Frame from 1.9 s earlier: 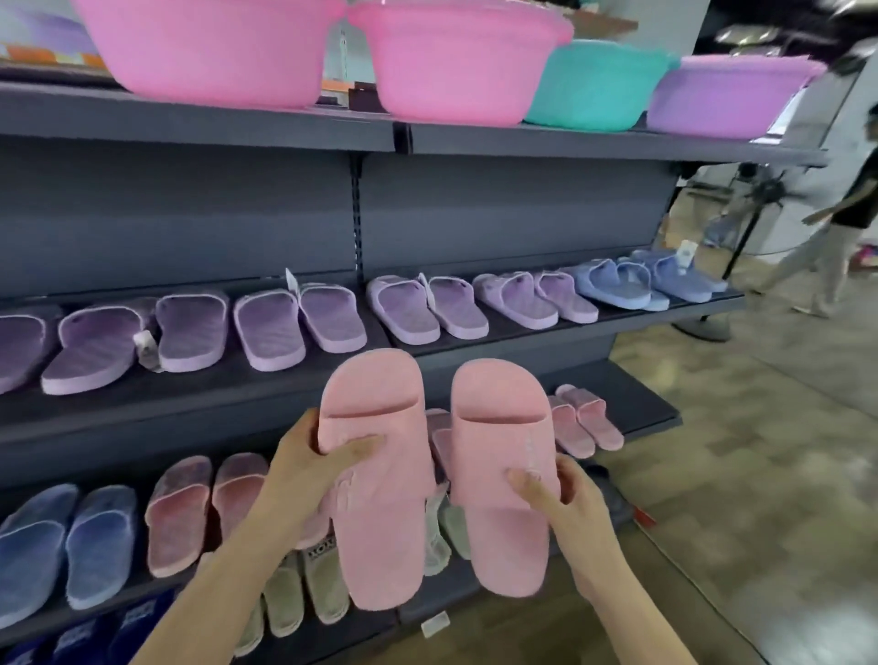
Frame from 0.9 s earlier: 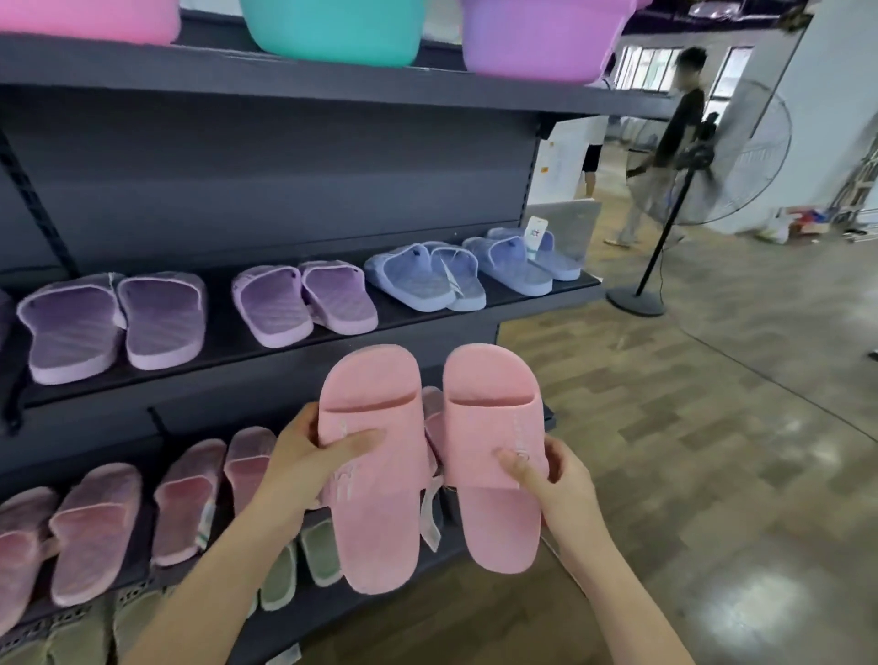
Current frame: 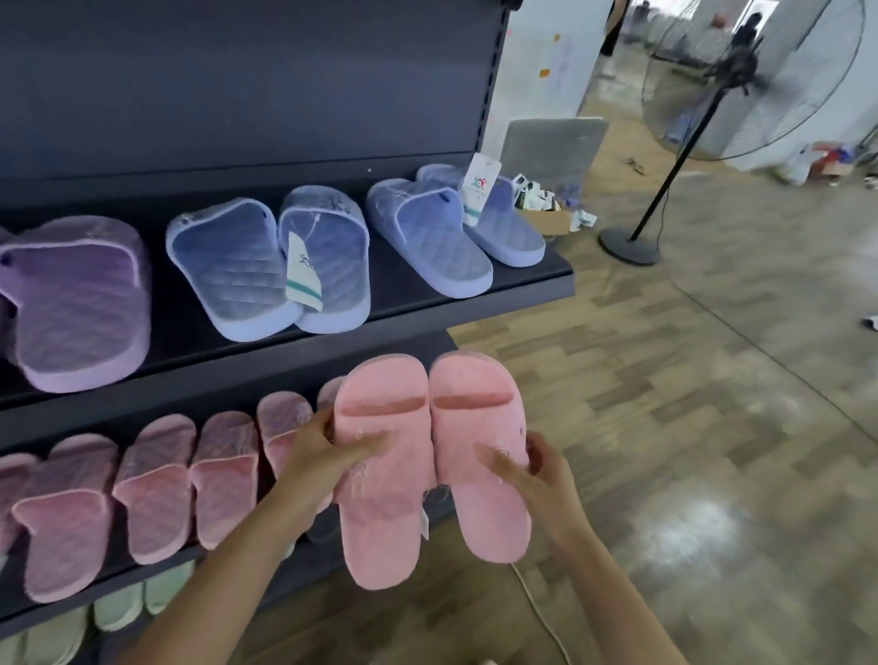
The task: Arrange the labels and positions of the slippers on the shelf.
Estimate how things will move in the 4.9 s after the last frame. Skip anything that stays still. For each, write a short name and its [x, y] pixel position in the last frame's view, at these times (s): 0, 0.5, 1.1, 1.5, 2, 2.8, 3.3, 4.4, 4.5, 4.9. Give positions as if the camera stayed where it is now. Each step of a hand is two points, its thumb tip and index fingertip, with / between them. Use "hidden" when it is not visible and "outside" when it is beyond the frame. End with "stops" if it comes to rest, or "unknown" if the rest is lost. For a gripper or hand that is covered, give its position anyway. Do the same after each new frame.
pink slipper (left of pair): [383, 466] [424, 468] [406, 432] [396, 420] [410, 414] stops
pink slipper (right of pair): [480, 452] [498, 432] [466, 410] [457, 400] [466, 392] stops
blue quilted slipper (left of pair): [429, 237] [429, 237] [429, 237] [429, 237] [429, 237] [429, 237] [429, 237] [435, 218] [433, 219] [426, 219]
left hand: [393, 438]/[369, 408] [440, 422]/[421, 409] [426, 378]/[390, 383] [401, 378]/[372, 375] [416, 390]/[395, 373] [465, 340]/[434, 287] [445, 281]/[427, 234] [508, 233]/[443, 213] [503, 228]/[440, 215] [485, 233]/[441, 207]
right hand: [481, 458]/[497, 455] [507, 418]/[513, 429] [463, 388]/[470, 400] [458, 372]/[460, 386] [484, 389]/[479, 371] [539, 337]/[529, 301] [519, 271]/[517, 236] [504, 222]/[491, 222] [506, 220]/[496, 211] [467, 196]/[476, 204]

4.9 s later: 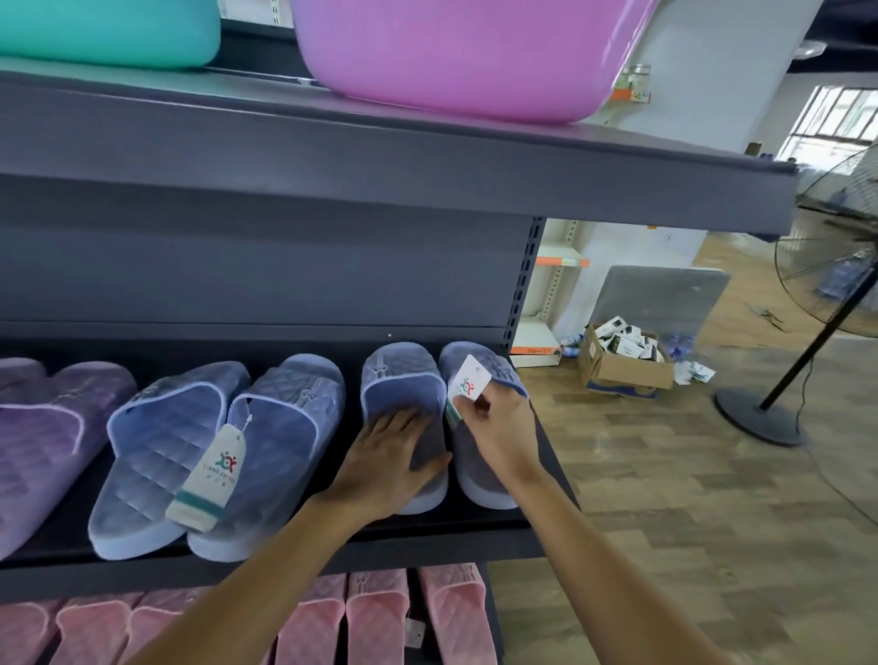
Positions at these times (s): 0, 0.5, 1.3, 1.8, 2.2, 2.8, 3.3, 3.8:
blue quilted slipper (right of pair): [486, 418] [494, 435] [494, 435] [490, 422] [489, 410] [485, 395] [487, 392] [490, 402]
left hand: [450, 457]/[433, 398] [442, 454]/[434, 398] [408, 393]/[419, 397] [434, 434]/[418, 383] [464, 442]/[421, 374] [456, 424]/[428, 367] [396, 433]/[388, 377] [191, 439]/[204, 397]
right hand: [459, 394]/[469, 404] [492, 386]/[489, 383] [490, 398]/[482, 396] [473, 447]/[477, 420] [475, 430]/[477, 397] [464, 412]/[465, 393] [462, 431]/[475, 376] [294, 436]/[306, 377]

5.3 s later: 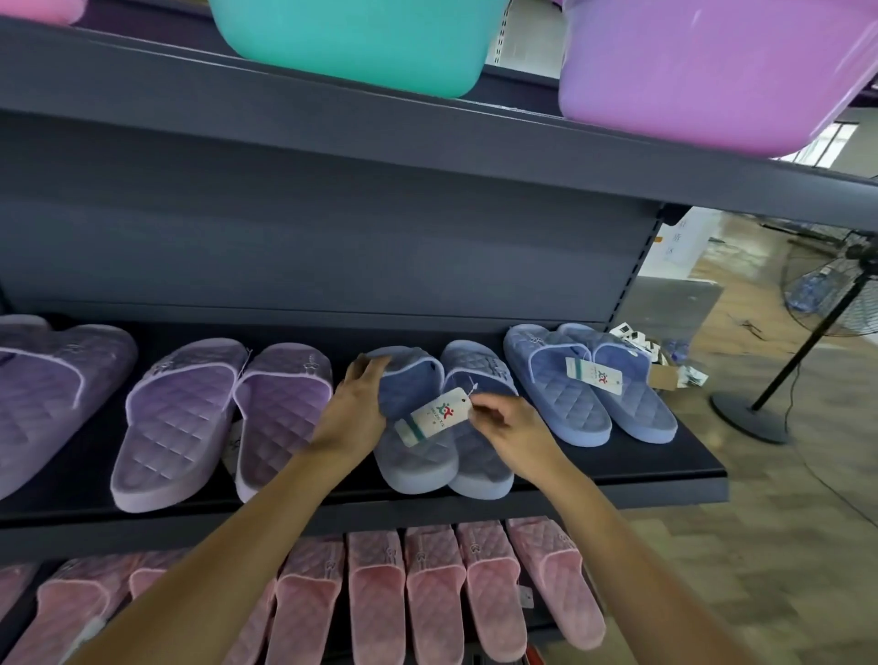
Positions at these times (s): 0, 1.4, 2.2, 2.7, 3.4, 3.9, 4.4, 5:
blue quilted slipper (left of pair): [410, 418] [405, 397] [407, 379] stops
blue quilted slipper (right of pair): [479, 417] [474, 391] [475, 378] stops
purple quilted slipper (left of pair): [178, 424] [178, 424] [178, 424] [178, 424] [178, 424] [194, 422] [182, 421] [171, 403]
purple quilted slipper (right of pair): [280, 415] [280, 415] [280, 415] [280, 415] [280, 415] [298, 423] [303, 426] [321, 424]
left hand: [374, 401]/[388, 349] [417, 398]/[402, 354] [428, 384]/[402, 341] [423, 392]/[405, 342] [278, 410]/[275, 378] [183, 404]/[201, 351] [196, 430]/[209, 345] [219, 477]/[253, 437]
right hand: [467, 409]/[456, 406] [448, 424]/[506, 364] [449, 408]/[502, 354] [457, 399]/[504, 347] [353, 398]/[373, 333] [236, 399]/[264, 362] [245, 372]/[244, 373] [282, 358]/[270, 370]

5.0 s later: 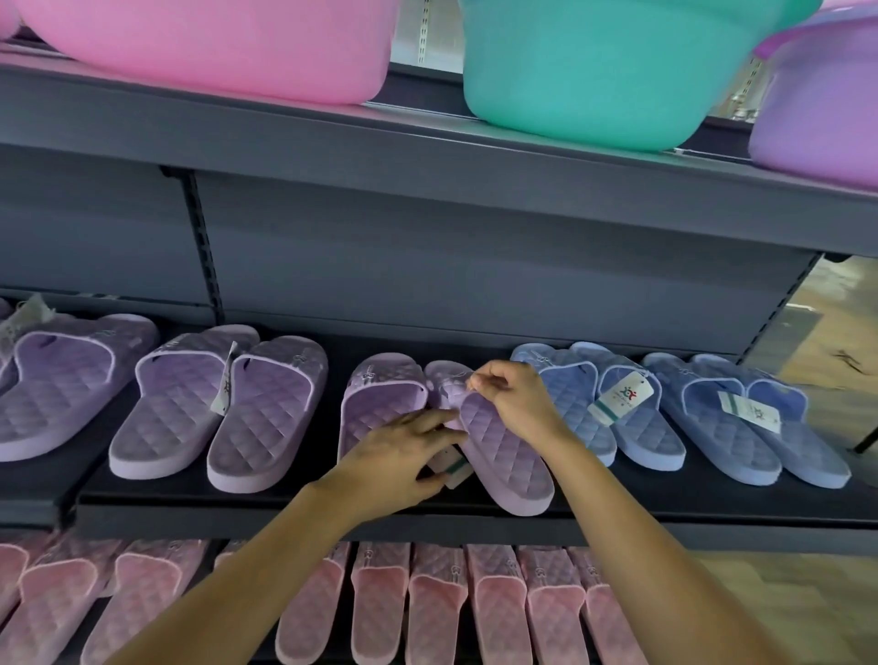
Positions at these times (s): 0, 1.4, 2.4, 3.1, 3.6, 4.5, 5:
purple quilted slipper (left of pair): [381, 411] [390, 429] [392, 426] [411, 399] [414, 390] stops
purple quilted slipper (right of pair): [491, 439] [498, 441] [480, 432] [479, 405] [476, 393] stops
left hand: [443, 482]/[459, 448] [379, 418]/[413, 411] [408, 429]/[360, 366] [425, 402]/[381, 348] [429, 391]/[385, 340] [335, 405]/[317, 368] [186, 390]/[183, 349]
right hand: [474, 377]/[465, 388] [487, 430]/[509, 378] [452, 443]/[512, 378] [445, 413]/[510, 359] [444, 398]/[506, 347] [421, 414]/[440, 350] [284, 400]/[311, 335]

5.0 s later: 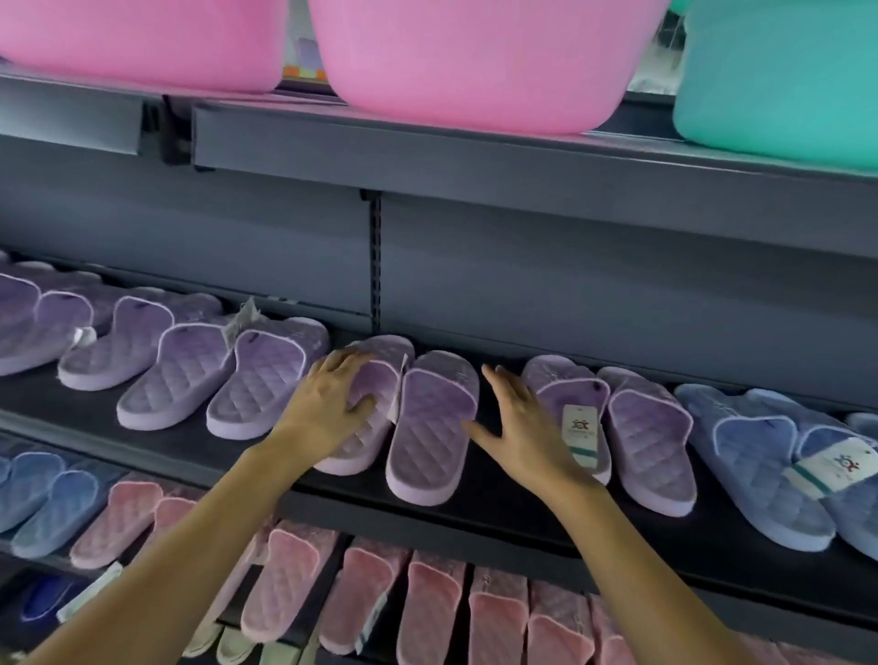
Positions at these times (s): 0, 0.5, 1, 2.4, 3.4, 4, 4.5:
purple quilted slipper (left of pair): [365, 402] [367, 406] [367, 406] [367, 403] [394, 388] stops
purple quilted slipper (right of pair): [432, 426] [422, 421] [422, 422] [430, 423] [458, 402] stops
left hand: [375, 396]/[367, 356] [365, 390]/[372, 353] [362, 392]/[374, 364] [384, 412]/[349, 339] [405, 392]/[375, 327] [389, 396]/[365, 337] [385, 394]/[367, 334]
right hand: [459, 417]/[483, 355] [398, 383]/[421, 364] [388, 394]/[404, 405] [409, 418]/[471, 368] [442, 396]/[497, 357] [448, 398]/[498, 361] [456, 403]/[502, 363]

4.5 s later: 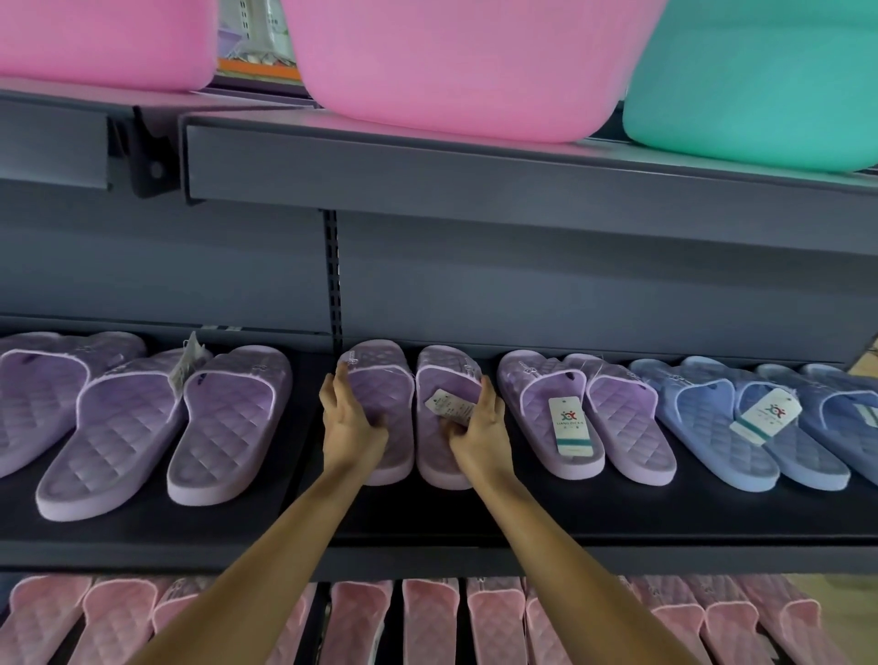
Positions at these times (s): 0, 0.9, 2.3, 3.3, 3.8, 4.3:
purple quilted slipper (left of pair): [117, 435] [117, 435] [122, 432] [111, 429] [146, 415] [154, 406]
purple quilted slipper (right of pair): [229, 425] [229, 425] [209, 432] [220, 425] [236, 418] [244, 408]
left hand: [371, 420]/[340, 358] [314, 413]/[301, 358] [141, 413]/[145, 358] [146, 427]/[97, 357] [180, 421]/[131, 350] [190, 413]/[143, 343]
right hand: [449, 416]/[487, 368] [413, 414]/[442, 355] [196, 353]/[211, 365] [220, 430]/[276, 379] [233, 428]/[299, 375] [247, 418]/[307, 365]

